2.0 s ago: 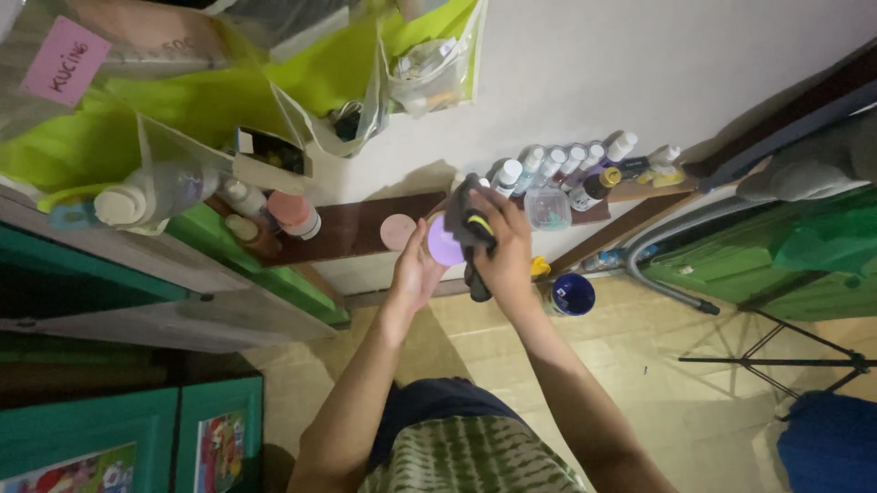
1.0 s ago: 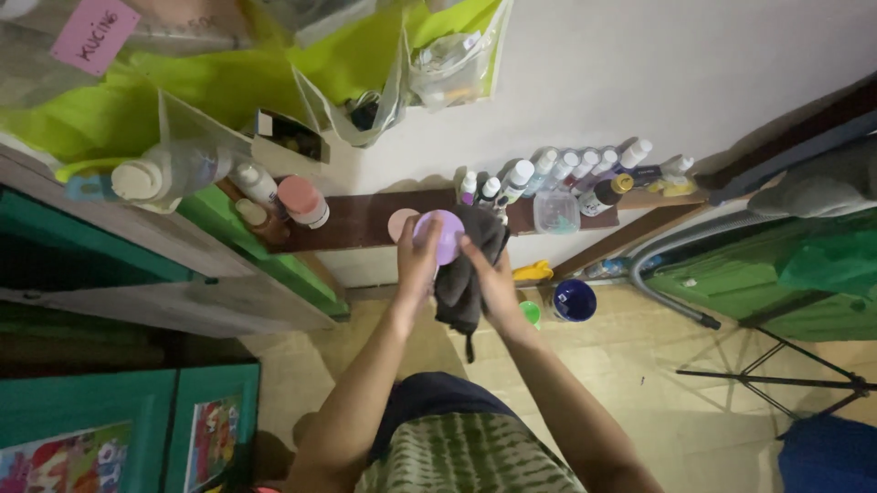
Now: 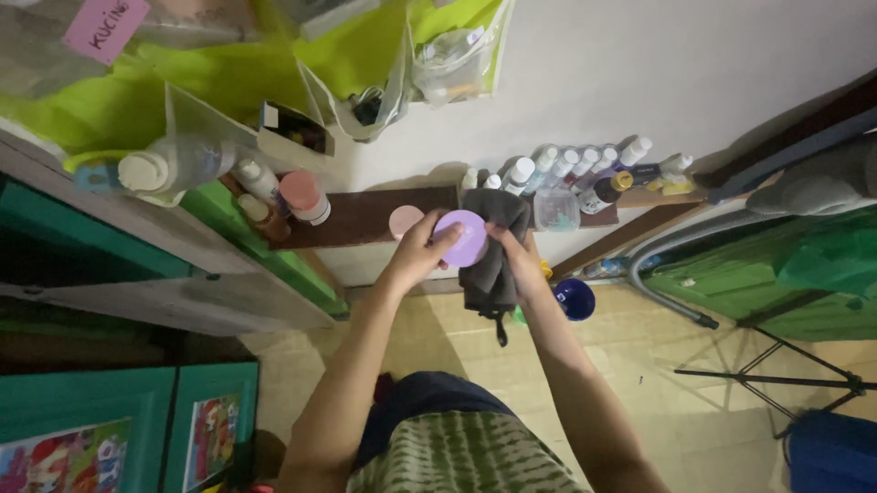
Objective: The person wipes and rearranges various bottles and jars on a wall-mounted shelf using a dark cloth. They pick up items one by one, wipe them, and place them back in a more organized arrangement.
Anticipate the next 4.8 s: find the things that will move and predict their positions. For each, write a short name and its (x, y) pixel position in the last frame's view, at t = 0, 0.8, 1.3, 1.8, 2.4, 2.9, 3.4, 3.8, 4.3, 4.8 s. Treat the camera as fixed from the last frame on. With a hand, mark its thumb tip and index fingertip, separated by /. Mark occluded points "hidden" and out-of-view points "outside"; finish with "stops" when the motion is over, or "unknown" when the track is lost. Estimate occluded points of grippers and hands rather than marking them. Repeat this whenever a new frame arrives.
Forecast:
dark gray cloth: (493, 257) (442, 295) (424, 282) (425, 281) (420, 287) (413, 276) (432, 296) (438, 291) (472, 296) (469, 291)
purple-lidded jar: (460, 238) (397, 196) (413, 191) (403, 191) (368, 200) (360, 202) (381, 195) (445, 217) (461, 241) (451, 241)
small gold-rimmed jar: hidden (426, 214) (426, 214) (422, 215) (417, 224) (392, 211) stops
left hand: (460, 230)/(456, 218) (388, 183)/(381, 183) (404, 175)/(392, 169) (388, 173)/(381, 170) (342, 181)/(339, 186) (335, 187)/(331, 189) (364, 180)/(353, 181) (441, 201)/(432, 197) (439, 181)/(446, 169) (446, 169)/(448, 167)
right hand: (488, 220)/(497, 214) (433, 275)/(435, 250) (398, 241)/(429, 214) (410, 234)/(438, 216) (401, 241)/(434, 216) (393, 233)/(406, 199) (414, 255)/(430, 233) (430, 218)/(439, 225) (462, 246)/(472, 238) (453, 247)/(463, 235)

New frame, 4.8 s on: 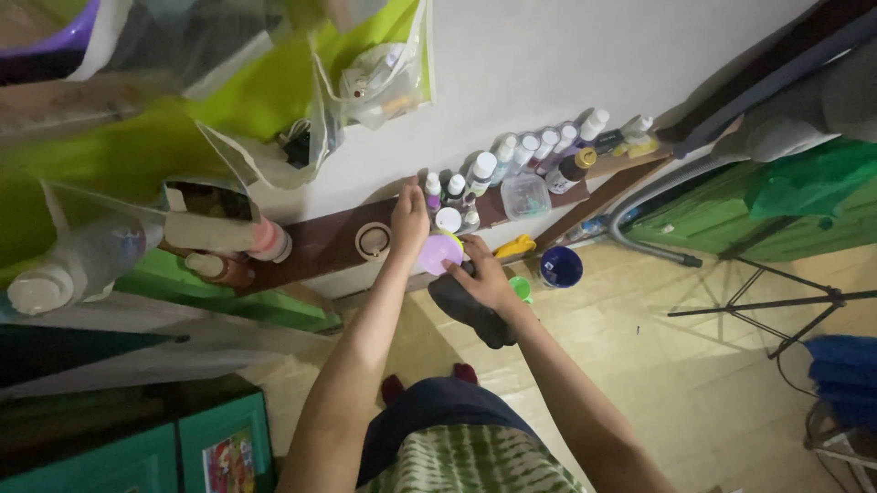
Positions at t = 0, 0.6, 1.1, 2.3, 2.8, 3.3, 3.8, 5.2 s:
dark gray cloth: (470, 308) (453, 311) (425, 313) (429, 307) (433, 307) (395, 300) (295, 292) (407, 239)
purple-lidded jar: (440, 255) (420, 250) (400, 242) (382, 209) stops
small gold-rimmed jar: (373, 241) (379, 231) (350, 230) (397, 196) (384, 193) stops
small bright pink jar: (263, 238) (263, 238) (263, 238) (263, 238) (263, 238) (263, 238) (216, 239) (392, 241)
left hand: (419, 186)/(420, 181) (394, 253)/(384, 202) (358, 256)/(350, 214) (412, 215)/(390, 175) (402, 223)/(358, 189) (318, 219)/(302, 211) (242, 284)/(237, 273) (374, 231)/(401, 221)
right hand: (445, 267)/(452, 251) (427, 263)/(431, 259) (405, 250)/(412, 258) (413, 251)/(410, 249) (416, 251)/(412, 251) (364, 246)/(365, 240) (226, 273)/(231, 225) (389, 236)/(442, 186)

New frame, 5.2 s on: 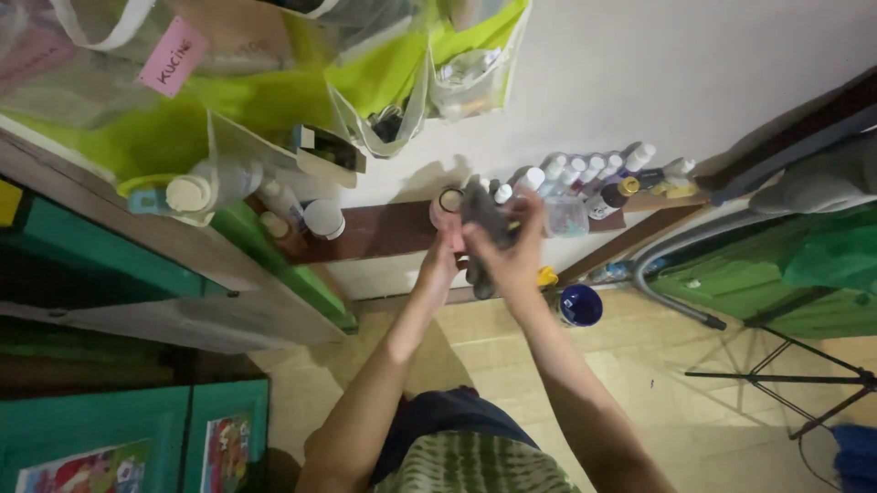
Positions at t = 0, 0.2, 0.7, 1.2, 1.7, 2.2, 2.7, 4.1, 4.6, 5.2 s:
dark gray cloth: (481, 230) (461, 241) (454, 253) (438, 262) (443, 261) (426, 261) (419, 257) (423, 277) (449, 303) (437, 304)
small bright pink jar: (454, 238) hidden hidden hidden (411, 261) (401, 262) (399, 236) (400, 234) (418, 236) (416, 234)
left hand: (443, 224)/(466, 220) (430, 228)/(452, 225) (431, 234)/(443, 226) (417, 226)/(435, 217) (378, 232)/(408, 230) (391, 245)/(399, 236) (392, 229)/(395, 222) (394, 238)/(392, 240) (413, 234)/(398, 241) (359, 233)/(319, 234)
right hand: (466, 225)/(522, 185) (439, 260)/(470, 201) (450, 269)/(464, 216) (448, 286)/(434, 232) (444, 247)/(443, 214) (419, 240)/(416, 221) (405, 253)/(410, 228) (415, 258)/(425, 232) (426, 291)/(435, 250) (423, 295)/(418, 265)

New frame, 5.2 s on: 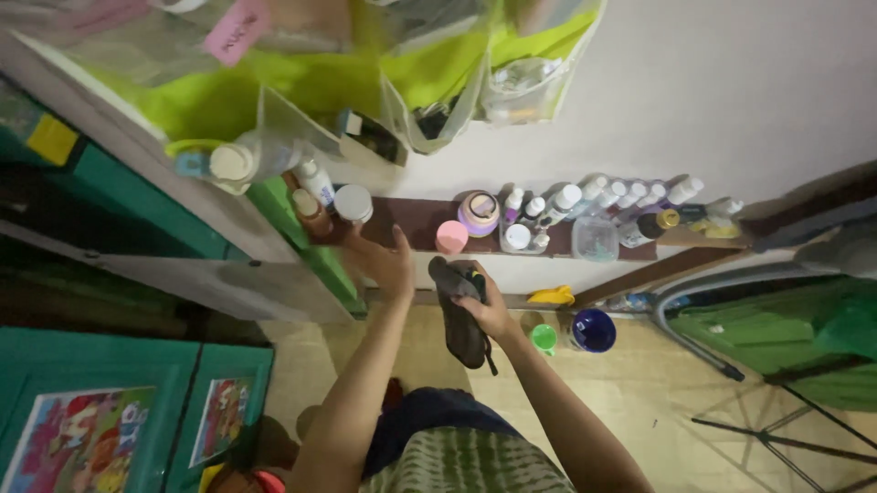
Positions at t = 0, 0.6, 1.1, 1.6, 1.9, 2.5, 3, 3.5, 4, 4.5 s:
dark gray cloth: (462, 314) (459, 309) (465, 285) (450, 264) (465, 254) (478, 266) (493, 270) (493, 271) (488, 283) (487, 285)
white-lidded jar: (354, 204) (367, 211) (398, 229) (425, 267) (444, 263) (452, 270) (469, 259) (471, 268) (462, 272) (466, 265)
left hand: (399, 227)/(361, 219) (389, 218)/(344, 213) (424, 235)/(378, 219) (454, 276)/(430, 234) (461, 278)/(443, 236) (470, 291)/(454, 244) (488, 289)/(462, 236) (466, 258)/(459, 251) (462, 278)/(448, 260) (464, 260)/(453, 256)
right hand: (450, 302)/(452, 271) (446, 297)/(449, 268) (461, 273)/(460, 232) (442, 272)/(447, 234) (464, 255)/(474, 220) (472, 274)/(483, 235) (475, 242)/(489, 237) (479, 254)/(479, 239) (466, 268)/(476, 253) (474, 254)/(478, 250)

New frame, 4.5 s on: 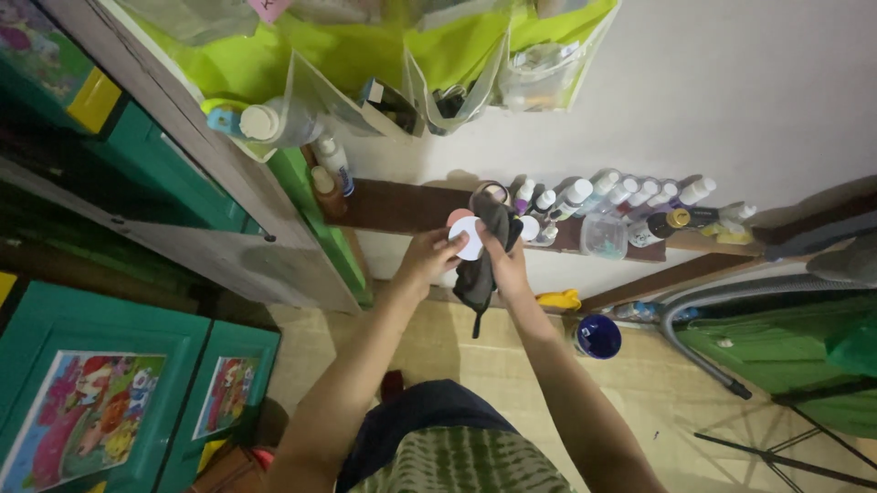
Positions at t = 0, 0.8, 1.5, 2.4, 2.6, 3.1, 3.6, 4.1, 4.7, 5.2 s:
dark gray cloth: (486, 257) (472, 293) (451, 294) (451, 282) (450, 287) (459, 292) (414, 285) (424, 274) (453, 278) (459, 254)
small bright pink jar: (458, 216) (458, 216) (458, 216) (447, 187) (447, 182) (442, 189) stops
white-lidded jar: (467, 238) (430, 194) (442, 195) (439, 210) stops
orange spray bottle: (329, 192) (329, 192) (329, 192) (329, 192) (329, 192) (329, 192) hidden hidden (363, 197) (450, 197)
left hand: (465, 234)/(455, 231) (430, 188)/(406, 186) (446, 192)/(424, 195) (466, 212)/(445, 179) (468, 208)/(444, 176) (452, 202)/(427, 180) (341, 214)/(308, 182) (349, 207)/(333, 197) (376, 201)/(356, 186) (434, 197)/(443, 187)
right hand: (475, 226)/(479, 223) (465, 243)/(483, 239) (437, 242)/(467, 229) (439, 230)/(471, 199) (436, 236)/(466, 207) (443, 242)/(451, 240) (391, 225)/(404, 229) (431, 230)/(415, 243) (461, 250)/(456, 248) (454, 274)/(464, 234)

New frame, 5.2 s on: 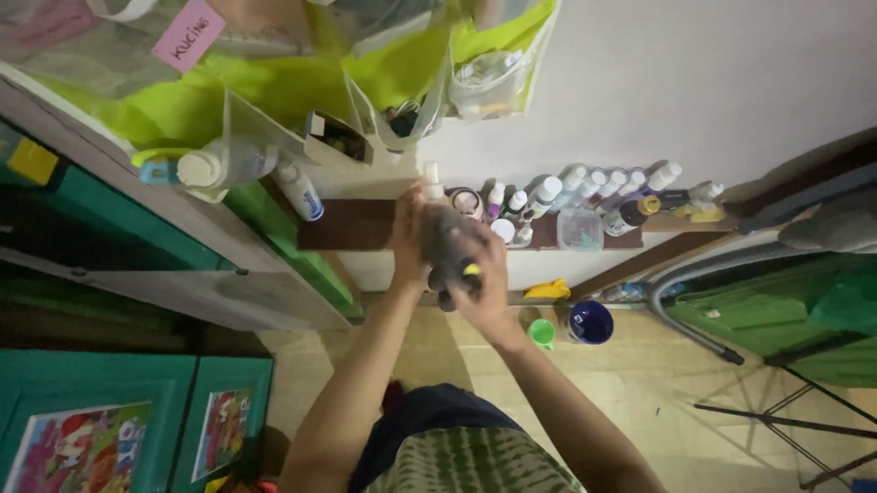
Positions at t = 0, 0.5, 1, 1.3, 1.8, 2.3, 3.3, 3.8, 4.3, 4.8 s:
dark gray cloth: (448, 251) (515, 224) (505, 276) (522, 250) (575, 257) (587, 305) (666, 265) (630, 220) (574, 205) (575, 215)
orange spray bottle: (433, 196) (481, 272) (505, 219) (500, 216) (503, 246) (529, 216) (624, 203) (593, 161) (530, 168) (525, 170)
left hand: (418, 198)/(424, 187) (494, 248)/(485, 238) (489, 207)/(506, 212) (493, 225)/(502, 225) (483, 217)/(506, 223) (534, 218)/(525, 190) (532, 195)/(528, 168) (539, 217)/(537, 193) (504, 177)/(513, 172) (520, 184)/(517, 179)
right hand: (446, 270)/(451, 231) (510, 220)/(523, 196) (489, 303)/(506, 260) (519, 262)/(534, 220) (566, 248)/(596, 215) (599, 246)/(585, 229) (648, 201)/(653, 181) (618, 155)/(620, 132) (549, 154)/(549, 145) (542, 158)/(549, 148)

